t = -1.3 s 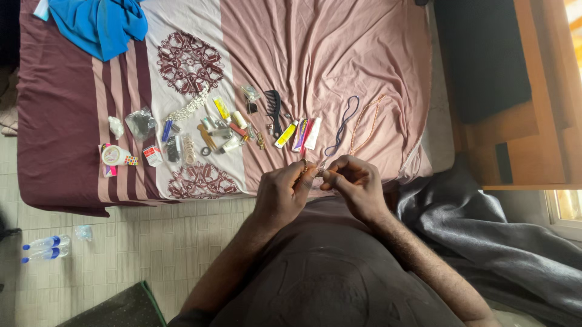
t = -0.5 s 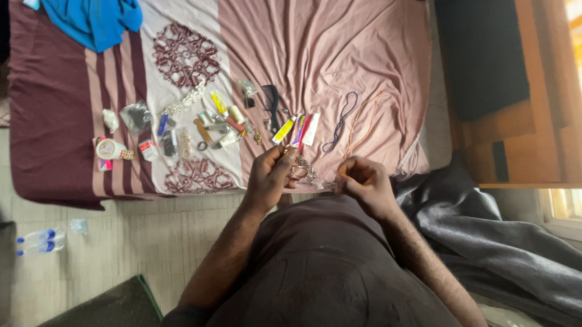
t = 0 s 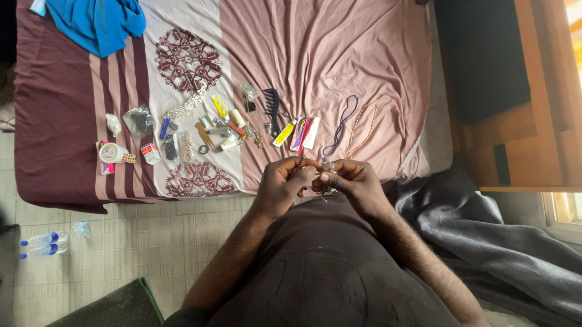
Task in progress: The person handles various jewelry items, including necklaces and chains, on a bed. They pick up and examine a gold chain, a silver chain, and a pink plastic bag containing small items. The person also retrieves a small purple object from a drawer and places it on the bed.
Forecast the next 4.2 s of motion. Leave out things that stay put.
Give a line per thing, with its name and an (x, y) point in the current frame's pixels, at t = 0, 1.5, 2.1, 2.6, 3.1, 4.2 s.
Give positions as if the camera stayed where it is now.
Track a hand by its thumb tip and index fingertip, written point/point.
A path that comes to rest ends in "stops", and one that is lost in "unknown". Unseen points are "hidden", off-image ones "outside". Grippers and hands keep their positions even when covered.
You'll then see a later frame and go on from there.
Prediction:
tangled silver chains: (326, 171) (326, 187) (324, 182) (325, 175) (325, 180) (324, 171)
left hand: (308, 172)/(316, 167) (307, 178)/(312, 180) (316, 177)/(317, 175) (315, 168)/(317, 167) (316, 172)/(319, 175) (313, 171)/(316, 172)
right hand: (328, 176)/(321, 174) (333, 171)/(327, 170) (331, 180)/(327, 172) (333, 178)/(329, 171) (338, 177)/(328, 167) (334, 172)/(324, 158)

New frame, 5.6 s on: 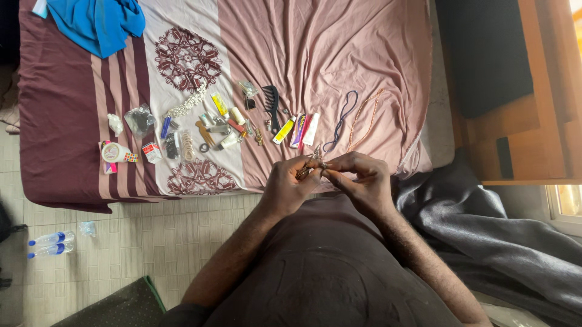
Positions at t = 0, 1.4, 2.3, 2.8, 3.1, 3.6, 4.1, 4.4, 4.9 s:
tangled silver chains: (317, 163) (316, 181) (319, 179) (322, 174) (321, 173) (317, 183) (319, 176) (323, 172) (318, 180)
gold bead necklace: (304, 171) (297, 168) (298, 169) (303, 173) (309, 175) (310, 188) (307, 170) stops
left hand: (317, 174)/(320, 170) (306, 169)/(304, 167) (308, 172)/(309, 170) (320, 175)/(319, 169) (317, 179)/(316, 175) (313, 176)/(320, 179) (311, 171)/(316, 171) (318, 176)/(320, 178) (303, 174)/(308, 176)
right hand: (329, 173)/(330, 169) (338, 168)/(328, 158) (330, 174)/(333, 160) (334, 170)/(344, 159) (331, 174)/(335, 159) (333, 167)/(329, 168) (332, 179)/(330, 171) (331, 179)/(329, 170) (330, 176)/(328, 166)

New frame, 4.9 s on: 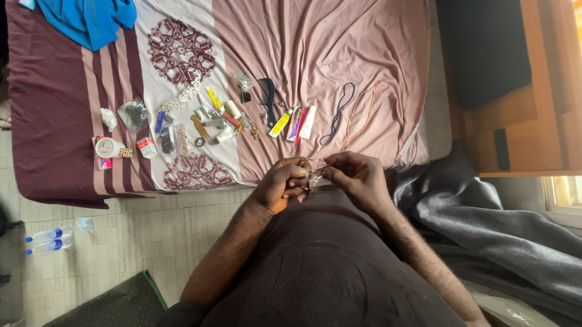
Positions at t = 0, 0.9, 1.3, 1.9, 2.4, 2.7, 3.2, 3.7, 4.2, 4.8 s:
tangled silver chains: (316, 176) (307, 154) (318, 135) (357, 84) (364, 55) (375, 67) (326, 60) (360, 45) (373, 51) (379, 50)
gold bead necklace: (303, 169) (291, 139) (304, 115) (342, 64) (346, 59) (347, 62) (315, 57) (353, 41) (361, 50) (364, 43)
left hand: (300, 170)/(305, 172) (298, 145)/(302, 145) (319, 118)/(323, 117) (352, 65)/(354, 69) (362, 63)/(357, 65) (348, 59)/(347, 71) (318, 37)/(318, 58) (355, 32)/(350, 53) (373, 56)/(369, 60) (376, 41)/(376, 52)
right hand: (328, 172)/(326, 162) (318, 150)/(318, 141) (333, 139)/(339, 121) (367, 103)/(362, 95) (413, 31)/(415, 32) (410, 32)/(411, 34) (463, 25)/(470, 31) (370, 52)/(369, 44) (384, 54)/(389, 46) (390, 51)/(384, 46)

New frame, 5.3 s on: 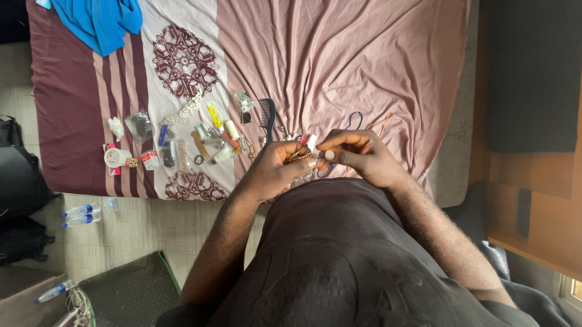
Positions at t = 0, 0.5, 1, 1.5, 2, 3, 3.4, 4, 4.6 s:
tangled silver chains: (315, 159) (317, 155) (306, 166) (314, 152) (318, 161) (267, 142) (246, 116) (302, 154) (279, 138)
gold bead necklace: (298, 155) (300, 149) (287, 143) (298, 142) (303, 149) (225, 134) (155, 150) (85, 244) outside
left hand: (309, 162)/(314, 162) (308, 158)/(311, 157) (291, 136)/(294, 148) (304, 136)/(313, 147) (312, 155)/(322, 149) (245, 126)/(264, 120) (167, 133)/(171, 98) (219, 136)/(230, 123) (216, 125)/(224, 124)
right hand: (329, 155)/(319, 149) (328, 154)/(325, 156) (330, 179)/(323, 168) (319, 161)/(316, 153) (340, 142)/(332, 131) (365, 141)/(364, 131) (371, 128)/(369, 118) (273, 101)/(245, 65) (306, 128)/(305, 113)

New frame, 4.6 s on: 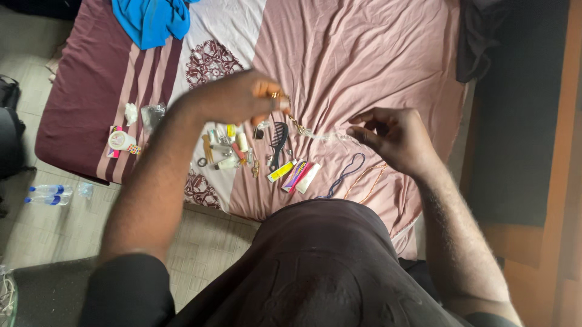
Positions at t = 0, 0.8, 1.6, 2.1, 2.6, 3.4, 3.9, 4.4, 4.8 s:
tangled silver chains: (326, 136) (321, 134) (468, 302) (442, 244) (433, 185) (444, 225) (443, 183) (348, 209) (320, 230)
gold bead necklace: (286, 109) (111, 27) (344, 153) (352, 154) (373, 128) (373, 132) (350, 147) stops
white bead necklace: hidden hidden (522, 294) (464, 222) (452, 157) (479, 174) (466, 144) (347, 193) (311, 228)
left hand: (281, 107)/(282, 111) outside (350, 148)/(345, 153) (332, 180)/(334, 180) (358, 117)/(359, 114) (372, 113)/(372, 117) (293, 170)/(285, 176) (252, 182)/(254, 166) (302, 213)/(308, 211)
right hand: (352, 134)/(353, 123) (336, 123)/(332, 153) (541, 304)/(503, 302) (462, 228)/(443, 237) (445, 185)/(429, 191) (458, 225)/(445, 227) (443, 188)/(427, 192) (350, 210)/(340, 204) (329, 232)/(321, 227)

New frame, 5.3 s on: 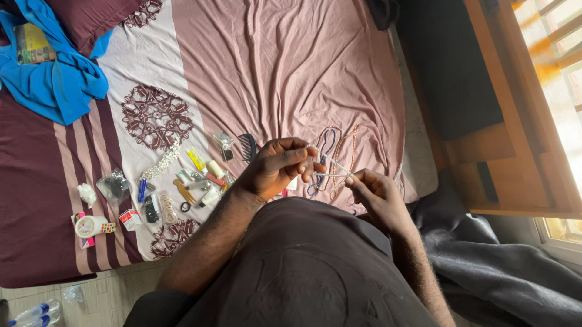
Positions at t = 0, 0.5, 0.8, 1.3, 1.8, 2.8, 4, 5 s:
tangled silver chains: (353, 184) (338, 190) (373, 190) (365, 188) (355, 154) (334, 147) (315, 156) (307, 152)
white bead necklace: (329, 165) (292, 141) (288, 140) (321, 114) (322, 131) stops
left hand: (301, 152)/(315, 154) (246, 122)/(269, 112) (287, 125)/(291, 131) (305, 130)/(304, 132) (343, 172)/(337, 183) (320, 146)/(334, 155) (300, 144)/(307, 155) (299, 152)/(285, 155)
right hand: (348, 181)/(349, 191) (338, 195)/(343, 194) (380, 187)/(378, 178) (395, 186)/(402, 174) (388, 141)/(398, 135) (329, 155)/(328, 156) (384, 149)/(383, 148) (344, 163)/(351, 140)

